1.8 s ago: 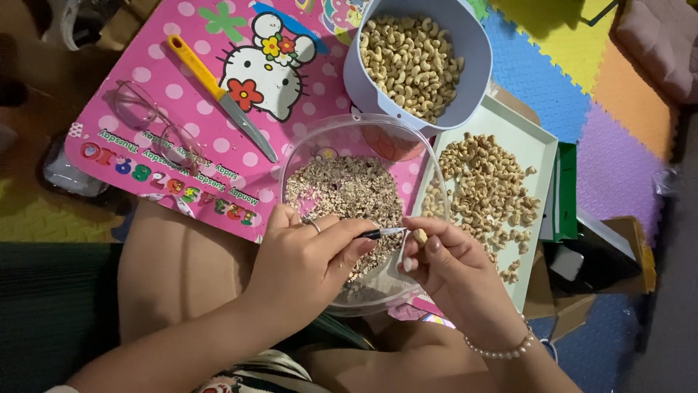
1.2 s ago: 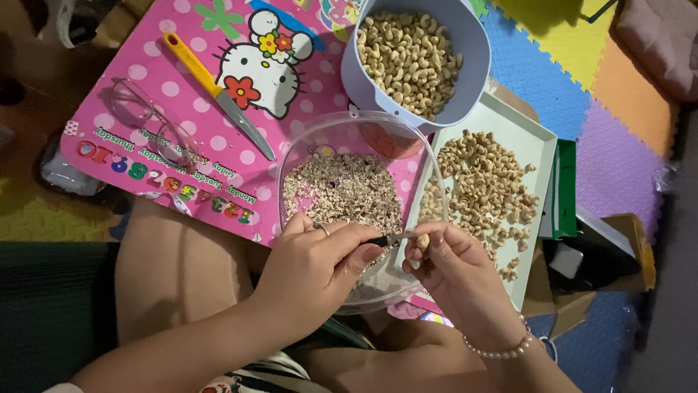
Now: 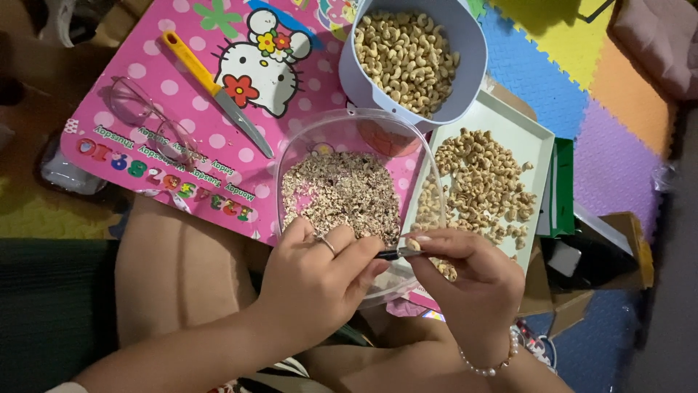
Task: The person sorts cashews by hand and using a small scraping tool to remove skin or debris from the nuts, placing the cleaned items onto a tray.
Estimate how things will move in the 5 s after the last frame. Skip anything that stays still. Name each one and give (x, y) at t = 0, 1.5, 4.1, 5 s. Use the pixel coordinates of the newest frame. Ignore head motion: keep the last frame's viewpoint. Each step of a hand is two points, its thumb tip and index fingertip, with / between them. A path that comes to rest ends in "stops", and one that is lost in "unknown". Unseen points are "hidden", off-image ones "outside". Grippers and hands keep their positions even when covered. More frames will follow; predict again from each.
small black-handled scraping knife: (394, 253) (382, 244) (145, 253) (382, 238)
left hand: (382, 261)/(378, 246) (369, 249)/(368, 237) (157, 268)/(177, 234) (378, 243)/(377, 231)
right hand: (408, 254)/(420, 247) (402, 249)/(415, 241) (449, 250)/(450, 244) (463, 272)/(459, 270)

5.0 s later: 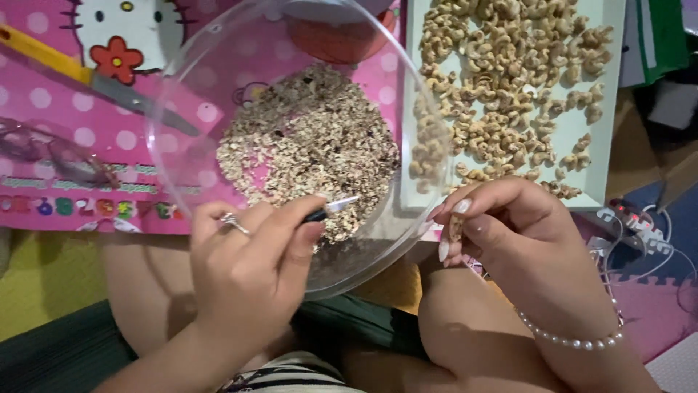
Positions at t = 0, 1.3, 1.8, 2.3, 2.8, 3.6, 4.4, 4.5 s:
small black-handled scraping knife: (326, 210) (274, 187) (286, 184) (294, 191) (293, 198) (297, 186) stops
cashew nut: (456, 226) (342, 179) (339, 181) (336, 184) (332, 185) (339, 183) stops
left hand: (314, 223)/(320, 198) (250, 192)/(277, 179) (268, 190)/(281, 179) (278, 196)/(283, 189) (282, 200)/(280, 198) (295, 192)/(285, 169) (293, 190)/(285, 171) (293, 186)/(285, 169)
right hand: (472, 216)/(465, 216) (349, 174)/(351, 166) (339, 199)/(331, 157) (331, 213)/(332, 171) (329, 210)/(324, 169) (337, 201)/(334, 167) stops

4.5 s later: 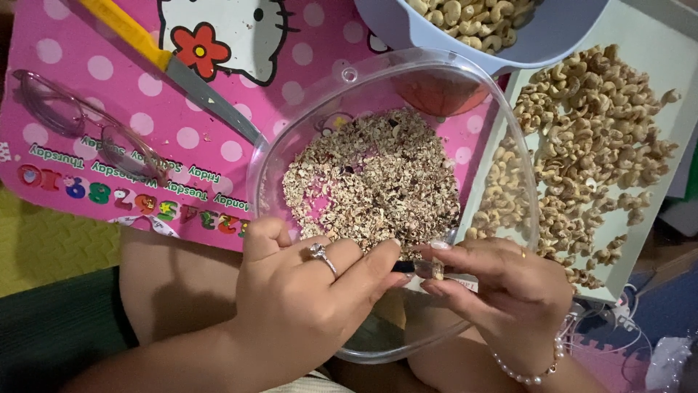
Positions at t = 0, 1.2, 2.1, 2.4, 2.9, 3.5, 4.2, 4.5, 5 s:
small black-handled scraping knife: (410, 266) (405, 274) (410, 279) (408, 287) (408, 277) (408, 280) (410, 268) stops
left hand: (405, 271)/(394, 246) (401, 276)/(390, 253) (403, 284)/(396, 265) (401, 290)/(393, 277) (402, 283)/(396, 263) (402, 283)/(392, 268) (406, 274)/(397, 249) stops
right hand: (427, 283)/(441, 247) (426, 273)/(441, 247) (420, 290)/(434, 259) (422, 294)/(434, 262) (418, 290)/(434, 261) (417, 290)/(435, 256) (420, 279)/(438, 252) (421, 281)/(436, 254) (426, 280)/(442, 248)

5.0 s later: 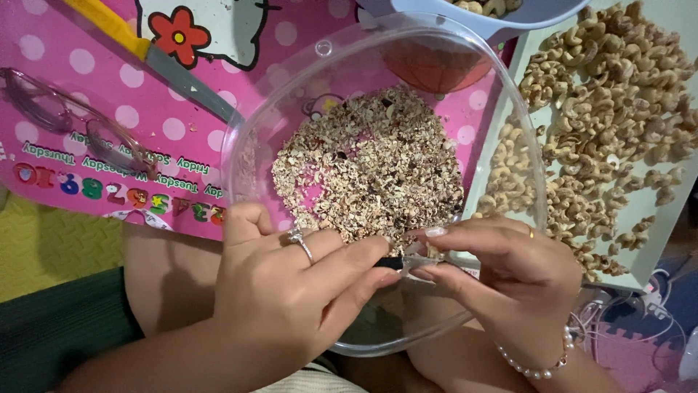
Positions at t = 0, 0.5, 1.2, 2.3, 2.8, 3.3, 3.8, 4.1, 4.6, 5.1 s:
small black-handled scraping knife: (399, 262) (399, 266) (395, 256) (399, 258) (398, 252) (400, 254) (406, 272) (409, 269) (411, 273) (412, 266)
cashew nut: (433, 252) (429, 260) (430, 259) (425, 255) (425, 254) (437, 242) (447, 259) stops
left hand: (391, 267)/(383, 244) (390, 270)/(384, 247) (388, 258)/(382, 231) (398, 260)/(377, 235) (397, 256)/(378, 230) (396, 258)/(378, 228) (400, 280)/(385, 256) (405, 275)/(389, 249) (406, 280)/(387, 259) (408, 273)/(392, 243)
right hand: (419, 271)/(435, 237) (416, 280)/(432, 246) (416, 272)/(432, 236) (409, 265)/(424, 236) (413, 270)/(425, 237) (437, 258)/(442, 231) (438, 276)/(460, 252) (438, 276)/(461, 245) (441, 278)/(466, 252) (443, 275)/(463, 253)

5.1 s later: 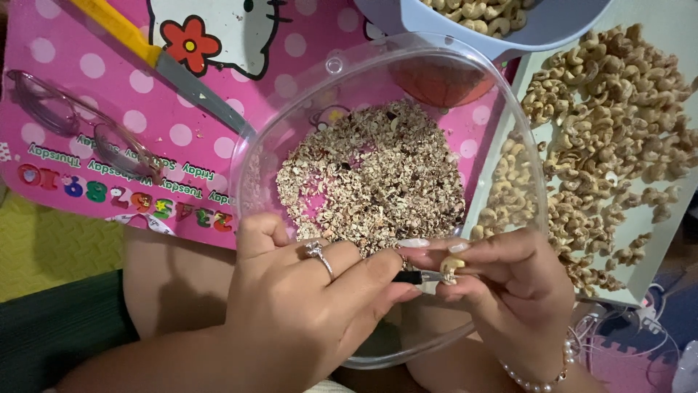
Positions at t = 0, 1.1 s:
small black-handled scraping knife: (418, 277) (415, 263)
left hand: (414, 284)/(398, 254) (412, 267)/(387, 251)

